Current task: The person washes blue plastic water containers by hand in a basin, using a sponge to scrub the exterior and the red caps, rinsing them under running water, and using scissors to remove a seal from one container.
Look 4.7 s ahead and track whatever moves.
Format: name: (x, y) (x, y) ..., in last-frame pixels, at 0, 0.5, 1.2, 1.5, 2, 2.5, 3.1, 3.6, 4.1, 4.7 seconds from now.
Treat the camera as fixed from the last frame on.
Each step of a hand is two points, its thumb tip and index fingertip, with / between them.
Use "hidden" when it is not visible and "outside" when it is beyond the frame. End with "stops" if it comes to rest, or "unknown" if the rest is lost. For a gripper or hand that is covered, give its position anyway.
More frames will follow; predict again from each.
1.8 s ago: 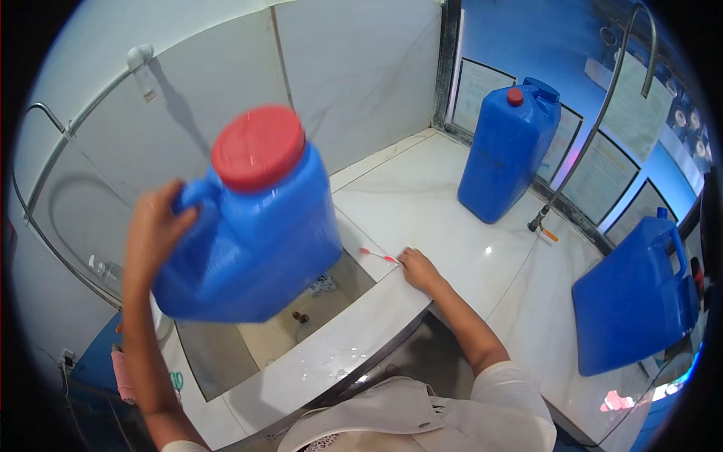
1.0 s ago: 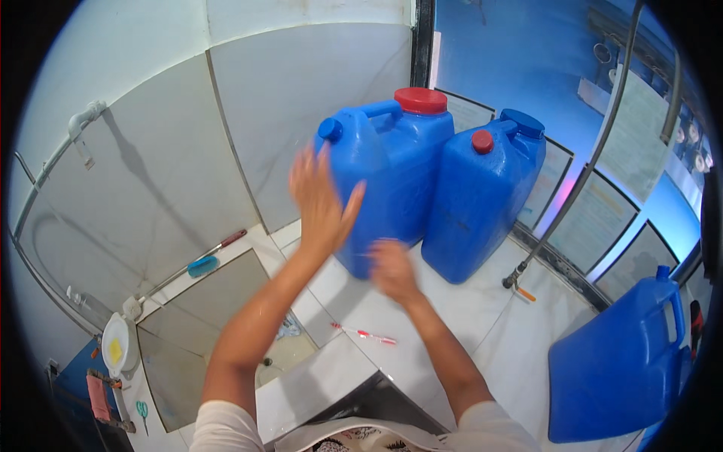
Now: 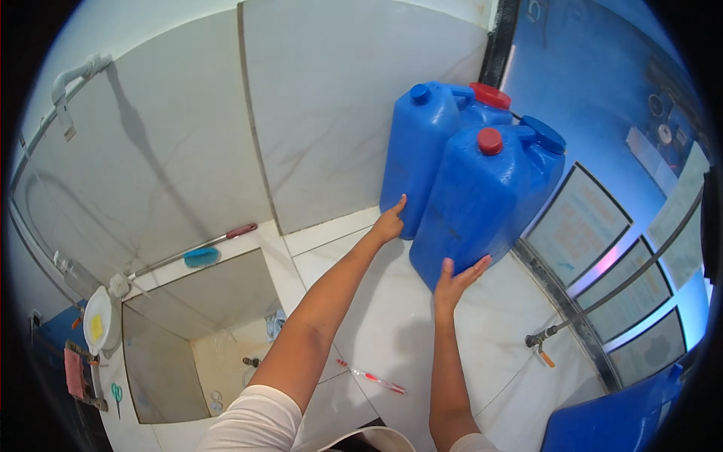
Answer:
blue water container with large red lid: (424, 147) (427, 166) stops
blue wide-mouth water container: hidden outside outside outside outside hidden (188, 354) (216, 366) (236, 365) (254, 365)
large red screw cap: hidden outside outside outside outside hidden (172, 330) (223, 368) (233, 362) (127, 347)
small blue screw cap: hidden hidden hidden hidden hidden hidden (135, 377) (155, 366) (174, 383) (154, 384)
left hand: (397, 221)/(403, 190) (277, 305)/(277, 281) outside outside outside unknown
right hand: (464, 255)/(493, 255) (317, 290)/(337, 261) (136, 451)/(125, 446) outside/(126, 446) outside/(126, 444) (145, 403)/(136, 391) (179, 298)/(193, 282) (225, 389)/(212, 364) (237, 386)/(231, 343) (116, 326)/(133, 319)

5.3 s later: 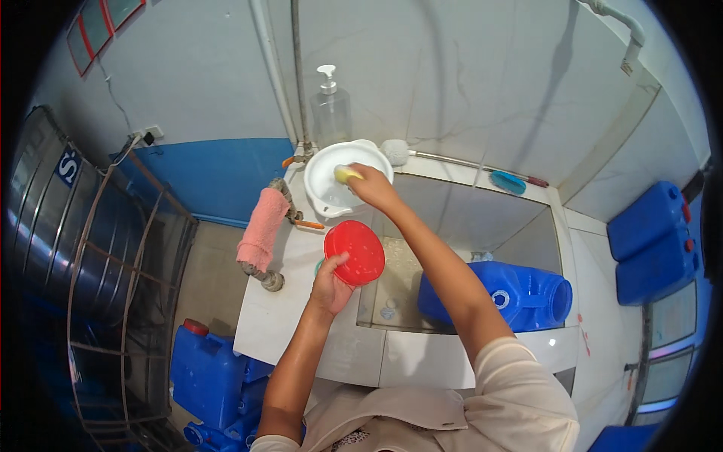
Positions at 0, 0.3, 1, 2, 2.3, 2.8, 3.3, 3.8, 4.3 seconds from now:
blue wide-mouth water container: (497, 296) (497, 296) (497, 296) (505, 297) (496, 298) (446, 265) (426, 268) (421, 271) (450, 273)
large red screw cap: (355, 252) (409, 247) (339, 242) stops
yellow sponge: (346, 174) (414, 212) (530, 277) (553, 274) (541, 274) (496, 247) (456, 226) (474, 242) (486, 221)
small blue screw cap: (499, 299) (499, 299) (499, 299) (521, 304) (494, 300) (441, 304) (393, 306) (387, 310) hidden
left hand: (340, 248)/(352, 235) (381, 228)/(406, 221) (387, 258)/(382, 236) (532, 304)/(530, 297) (520, 311)/(516, 297) (425, 258)/(410, 262) (396, 249)/(388, 266) (388, 252)/(381, 267) (450, 255)/(434, 261)
right hand: (347, 181)/(344, 174) (406, 232)/(406, 213) (534, 282)/(534, 276) (557, 277)/(559, 273) (546, 274)/(544, 272) (440, 283)/(435, 272) (458, 231)/(460, 224) (469, 246)/(476, 239) (499, 222)/(487, 222)

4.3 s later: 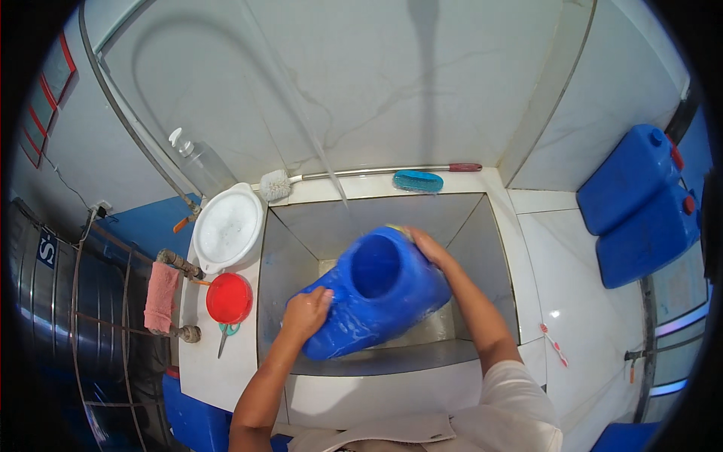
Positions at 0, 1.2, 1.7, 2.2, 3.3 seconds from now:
blue wide-mouth water container: (373, 294) (363, 293) (342, 301) (338, 303) (343, 288)
yellow sponge: (399, 229) (422, 237) (412, 261) (398, 282) (229, 244)
small blue screw cap: hidden (394, 230) (303, 238) (281, 244) (309, 225)
left hand: (330, 291)/(323, 297) (378, 270)/(361, 257) (299, 270)/(293, 274) (282, 262)/(282, 273) (306, 251)/(300, 256)
right hand: (407, 230)/(397, 231) (423, 245)/(425, 234) (404, 264)/(402, 265) (389, 286)/(396, 284) (316, 195)/(317, 200)

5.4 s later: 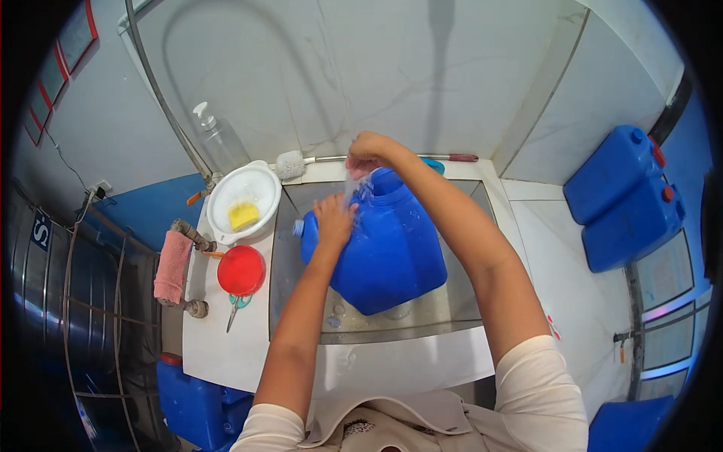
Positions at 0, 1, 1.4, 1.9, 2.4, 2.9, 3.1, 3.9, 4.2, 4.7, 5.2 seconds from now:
blue wide-mouth water container: (376, 243) (412, 298) (430, 293) (431, 295) (439, 297) (453, 297) (455, 295) (452, 294) (456, 296) (448, 297) (448, 297)
teal-handled scissors: (237, 306) (237, 306) (237, 306) (234, 326) (385, 232) (435, 245) (433, 243) (436, 245) (437, 244) (423, 310) (391, 298)
small blue screw cap: (299, 227) (389, 298) (389, 298) (389, 298) (389, 298) (389, 298) (389, 298) (389, 298) (399, 298) (366, 268) (349, 275)
left hand: (350, 209)/(336, 201) (459, 298)/(456, 281) (413, 309)/(410, 285) (427, 297)/(413, 289) (417, 295)/(405, 293) (409, 297)/(402, 290) (403, 292)/(397, 288) (384, 322)/(384, 316) (405, 312)/(406, 287) (373, 276)/(370, 271) (347, 279)/(341, 270)
right hand: (346, 166)/(343, 169) (293, 264)/(288, 262) (255, 307)/(251, 302) (248, 318)/(248, 311) (390, 236)/(387, 233) (432, 253)/(439, 251) (429, 254)/(437, 252) (432, 254)/(440, 255) (434, 254)/(442, 252) (418, 298)/(409, 311) (397, 288)/(380, 315)

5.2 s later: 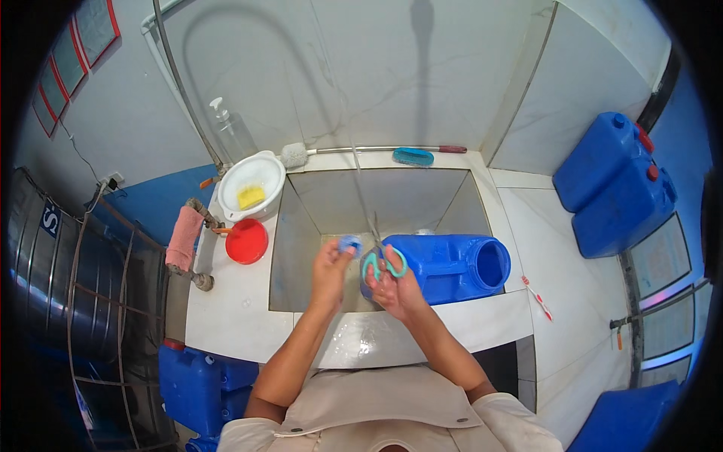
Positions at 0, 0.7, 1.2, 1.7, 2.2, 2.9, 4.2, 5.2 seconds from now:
blue wide-mouth water container: (438, 268) (438, 268) (438, 268) (438, 268) (438, 268) (438, 268) (438, 268) (407, 272)
teal-handled scissors: (381, 253) (357, 261) (384, 237) (356, 223) (381, 228) (371, 226) (377, 205) (465, 230)
small blue screw cap: (349, 245) (339, 227) (338, 235) (347, 236) (345, 238) (339, 237) (343, 232) (249, 287)
clear plastic cap seal: hidden (343, 225) (341, 233) (348, 235) (350, 237) (345, 237) (362, 226) hidden
left hand: (346, 245)/(342, 238) (340, 227)/(339, 225) (342, 238)/(339, 234) (351, 249)/(346, 239) (345, 254)/(341, 241) (343, 250)/(334, 241) (349, 239)/(339, 233) (287, 272)/(279, 260)
right hand: (389, 252)/(373, 276) (367, 255)/(350, 282) (371, 242)/(374, 241) (360, 238)/(368, 223) (364, 237)/(371, 230) (358, 236)/(364, 227) (370, 218)/(378, 210) (464, 236)/(477, 235)

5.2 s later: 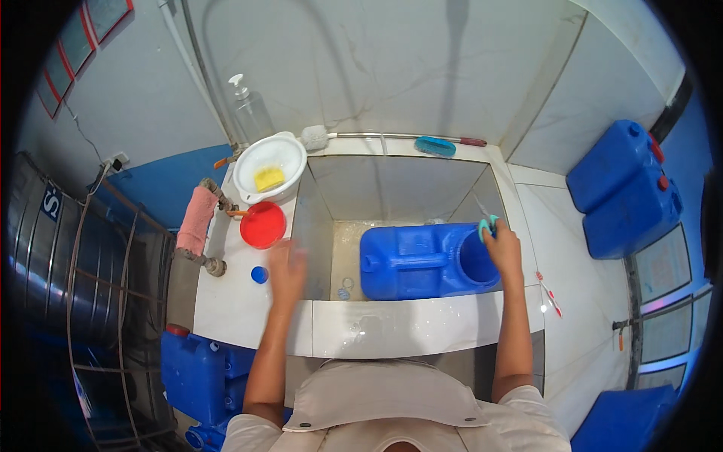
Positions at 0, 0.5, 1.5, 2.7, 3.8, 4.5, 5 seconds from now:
blue wide-mouth water container: (429, 261) (387, 259) (375, 222) (384, 235) (380, 232) (383, 257) (356, 248)
teal-handled scissors: (487, 221) (256, 271) (246, 281) (246, 281) hidden (247, 280) (303, 184)
left hand: (305, 258)/(297, 245) (398, 271)/(389, 251) (354, 211)/(344, 205) (356, 248)/(347, 236) (308, 230)/(301, 216) (390, 265)/(383, 255) (328, 251)/(321, 236)
right hand: (485, 227)/(496, 227) (272, 280)/(271, 265) (381, 143)/(377, 144) (407, 151)/(405, 153) (461, 217)/(458, 217) (268, 276)/(266, 273) (311, 199)/(309, 181)

